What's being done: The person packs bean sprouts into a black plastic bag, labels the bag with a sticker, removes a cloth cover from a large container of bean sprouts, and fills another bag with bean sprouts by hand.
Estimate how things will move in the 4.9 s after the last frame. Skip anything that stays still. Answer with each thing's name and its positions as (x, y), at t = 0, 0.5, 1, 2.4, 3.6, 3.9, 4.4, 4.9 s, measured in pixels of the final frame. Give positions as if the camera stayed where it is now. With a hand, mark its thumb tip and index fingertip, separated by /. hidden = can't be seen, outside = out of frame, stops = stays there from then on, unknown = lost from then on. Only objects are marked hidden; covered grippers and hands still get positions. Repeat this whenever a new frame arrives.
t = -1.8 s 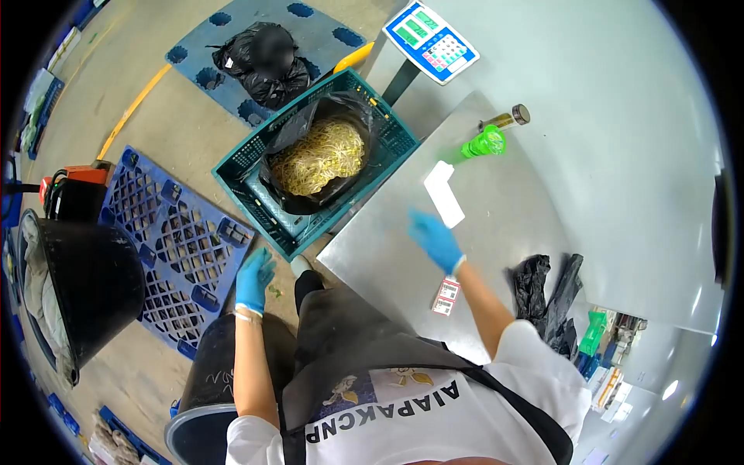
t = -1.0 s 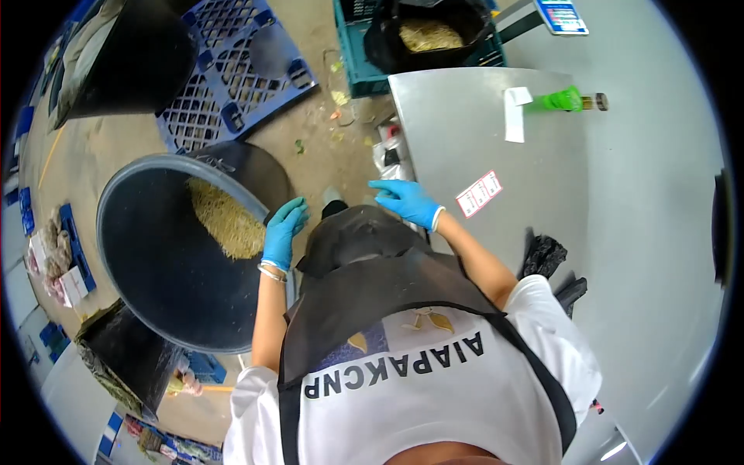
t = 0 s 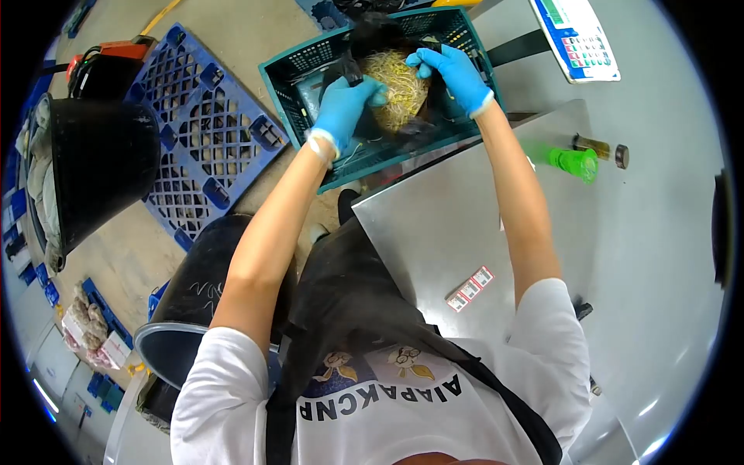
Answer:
black plastic bag of bean sprouts: (395, 91) (371, 93) (369, 99) (379, 97) (379, 97) (379, 97) (379, 97) (371, 94)
strip of red-bordered barcode labels: (470, 289) (470, 289) (470, 289) (474, 290) (442, 250) (455, 256) (478, 246) (467, 239)
single barcode sticker: hidden hidden hidden hidden (453, 226) (466, 237) (551, 182) (413, 60)
left hand: (371, 91)/(380, 85) (400, 96)/(406, 66) (352, 157)/(349, 153) (424, 227)/(436, 219) (438, 243)/(445, 234) (452, 247)/(455, 240) (470, 246)/(473, 240) (356, 114)/(346, 100)
right hand: (425, 61)/(416, 62) (406, 91)/(408, 85) (414, 75)/(418, 79) (473, 295)/(487, 302) (459, 238)/(457, 229) (473, 244)/(469, 236) (557, 188)/(556, 184) (416, 67)/(418, 64)

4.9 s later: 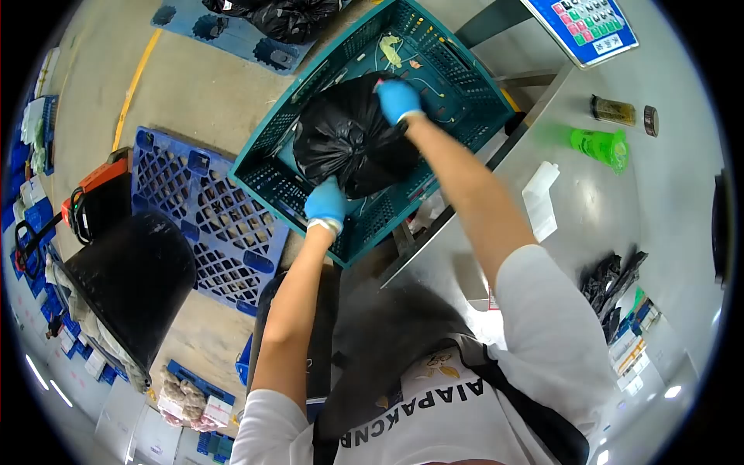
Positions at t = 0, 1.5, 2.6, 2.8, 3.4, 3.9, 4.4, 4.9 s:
black plastic bag of bean sprouts: (355, 137) (266, 9) (266, 9) (266, 9) hidden hidden hidden hidden
large black tub with a few bean sprouts: (296, 337) (296, 337) (296, 337) (296, 337) (319, 376) (346, 330) (348, 332) (352, 348)
heap of loose bean sprouts: hidden hidden (311, 309) (311, 309) (311, 309) (316, 314) (320, 322) (326, 307)
left hand: (346, 189)/(329, 175) (247, 41)/(252, 38) (347, 428)/(341, 424) (361, 440)/(357, 441) (362, 423)/(368, 425) (372, 424)/(380, 423) (369, 424)/(375, 423) (365, 422)/(372, 423)
right hand: (386, 92)/(387, 86) (478, 226)/(469, 200) (305, 425)/(298, 416) (319, 441)/(314, 433) (315, 345)/(297, 331) (275, 313)/(266, 307) (350, 351)/(336, 347) (316, 290)/(317, 283)

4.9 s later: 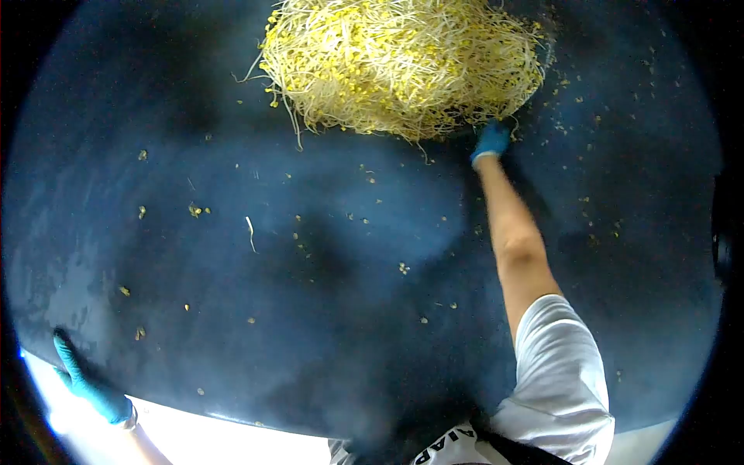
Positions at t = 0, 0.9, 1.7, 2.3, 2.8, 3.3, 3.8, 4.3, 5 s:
large black tub with a few bean sprouts: (366, 186) (404, 166) (418, 377) outside outside outside (52, 371) hidden hidden
heap of loose bean sprouts: (401, 60) (389, 38) (389, 38) (365, 64) (240, 134) (164, 185) (138, 128) (110, 140) (58, 132)
left hand: (56, 338)/(57, 328) (57, 341)/(56, 328) (57, 350)/(46, 321) (72, 374)/(58, 340) (135, 400)/(128, 381) (180, 411)/(184, 390) (167, 420)/(169, 400) (104, 402)/(108, 393) (67, 370)/(76, 338)
right hand: (487, 120)/(488, 123) (302, 166)/(304, 150) (375, 351)/(428, 295) (576, 436)/(584, 408) unknown

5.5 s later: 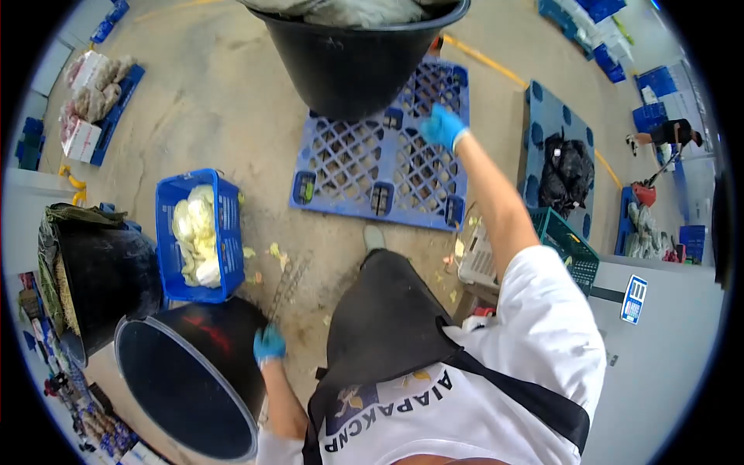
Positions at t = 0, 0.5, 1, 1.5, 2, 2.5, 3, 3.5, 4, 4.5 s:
large black tub full of bean sprouts: (351, 52) (356, 70) (358, 59) (373, 65) (356, 74) (372, 59) (369, 82) (366, 111) (362, 144) (342, 168)
grey plaid cloth cover: (349, 10) (349, 10) (349, 10) (362, 4) (386, 11) (421, 23) (398, 53) (372, 91) (343, 135) (325, 143)
left hand: (257, 332)/(264, 330) (298, 51)/(305, 55) (298, 20)/(303, 29) (269, 28)/(268, 20) (262, 20)/(256, 19) (314, 45)/(313, 47) unknown
right hand: (435, 104)/(424, 117) (442, 18)/(434, 24) (450, 11)/(442, 20) (408, 42)/(404, 49) (408, 47)/(400, 59) (475, 56)/(473, 66) unknown

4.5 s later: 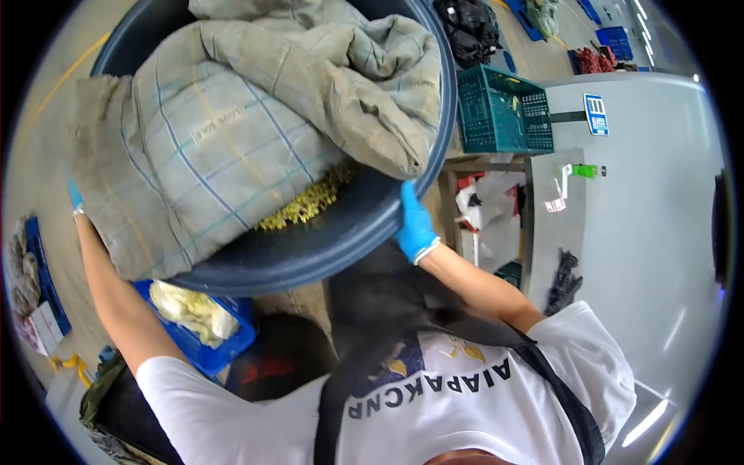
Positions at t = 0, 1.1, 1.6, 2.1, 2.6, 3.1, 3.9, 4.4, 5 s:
large black tub full of bean sprouts: (273, 139) (285, 173) (308, 206) (343, 202) (348, 266) (355, 235) stops
grey plaid cloth cover: (250, 128) (294, 175) (321, 221) (366, 226) (371, 285) (402, 345) (385, 444) (281, 374) (322, 366)
left hand: (95, 174)/(98, 177) (235, 337)/(233, 317) (236, 356)/(230, 340) (286, 370)/(283, 356) (316, 381)/(313, 369) (384, 365)/(372, 374) outside/(341, 455) outside (340, 369)/(317, 364)
right hand: (406, 185)/(388, 190) (449, 63)/(444, 60) (473, 131)/(468, 116) (485, 224)/(478, 220) (485, 237)/(476, 239) (466, 275)/(488, 254) (409, 464)/outside (423, 434)/(408, 434) (470, 356)/(463, 344)

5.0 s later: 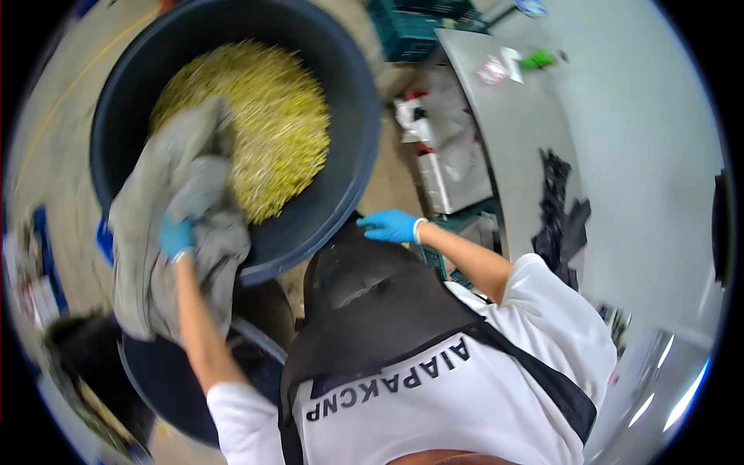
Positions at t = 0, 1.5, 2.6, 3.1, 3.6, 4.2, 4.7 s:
strip of red-bordered barcode labels: (492, 71) (512, 67) (498, 85) stops
grey plaid cloth cover: (180, 227) (226, 128) (226, 128) (226, 128) (226, 128) hidden hidden
empty black plastic bag: hidden hidden (564, 270) (583, 265) (579, 225) (586, 318) (572, 318)
left hand: (187, 221)/(167, 210) (440, 136)/(431, 123) (473, 148)/(472, 140) (488, 192)/(492, 184) (511, 218)/(513, 209) (563, 266)/(562, 264) (570, 260)/(569, 256)
right hand: (372, 234)/(364, 220) (516, 57)/(512, 60) (553, 259)/(559, 265) (594, 274)/(596, 272) (588, 260)/(592, 257) (600, 322)/(598, 324) (554, 280)/(567, 285)

